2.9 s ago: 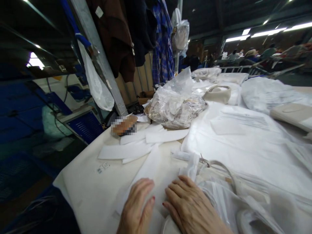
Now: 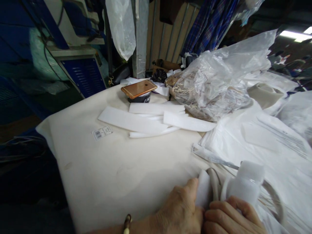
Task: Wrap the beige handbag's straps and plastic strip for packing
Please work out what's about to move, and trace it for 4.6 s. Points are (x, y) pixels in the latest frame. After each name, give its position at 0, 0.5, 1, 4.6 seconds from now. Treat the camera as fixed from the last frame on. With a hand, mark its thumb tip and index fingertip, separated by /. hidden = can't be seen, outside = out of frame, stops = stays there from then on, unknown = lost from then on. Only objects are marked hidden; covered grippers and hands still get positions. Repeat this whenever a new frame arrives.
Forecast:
beige handbag with wrapped straps: (234, 215) (232, 220) outside outside
white foam strip: (203, 192) (204, 182) hidden hidden
left hand: (197, 211)/(201, 201) (205, 194)/(202, 191) (209, 194)/(212, 202) (217, 224)/(205, 190)

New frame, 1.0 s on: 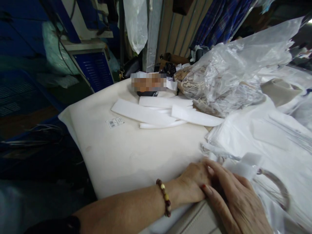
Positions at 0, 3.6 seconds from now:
beige handbag with wrapped straps: (222, 218) outside
left hand: (213, 182)/(216, 188) (220, 204)/(210, 178)
right hand: (206, 186)/(206, 164) (226, 179)/(211, 175)

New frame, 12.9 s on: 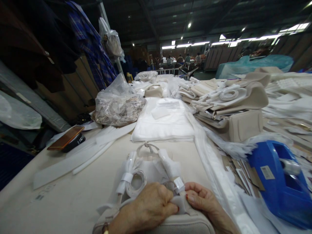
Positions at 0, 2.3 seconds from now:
left hand: (174, 208)/(169, 220) (168, 212)/(166, 199)
right hand: (190, 198)/(185, 190) (178, 222)/(181, 225)

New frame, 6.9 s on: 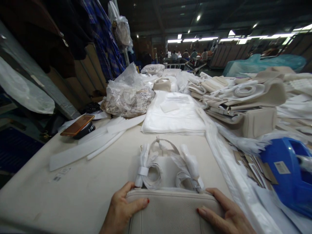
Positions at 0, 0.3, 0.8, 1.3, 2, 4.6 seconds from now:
beige handbag with wrapped straps: (172, 201) (167, 205) (171, 201) (173, 198) (162, 195) (160, 157)
left hand: (147, 197)/(142, 193) (147, 196)/(143, 192) (146, 196)/(142, 191) (146, 193)/(141, 191) (145, 189)/(136, 185) (162, 146)/(164, 151)

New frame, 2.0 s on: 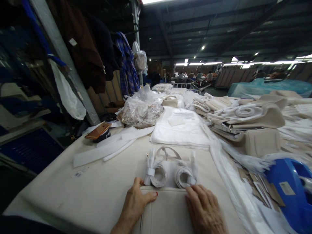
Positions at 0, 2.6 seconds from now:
beige handbag with wrapped straps: (168, 198) (167, 166)
left hand: (153, 191)/(146, 186) (169, 156)/(171, 161)
right hand: (192, 198)/(186, 187) (246, 183)/(252, 195)

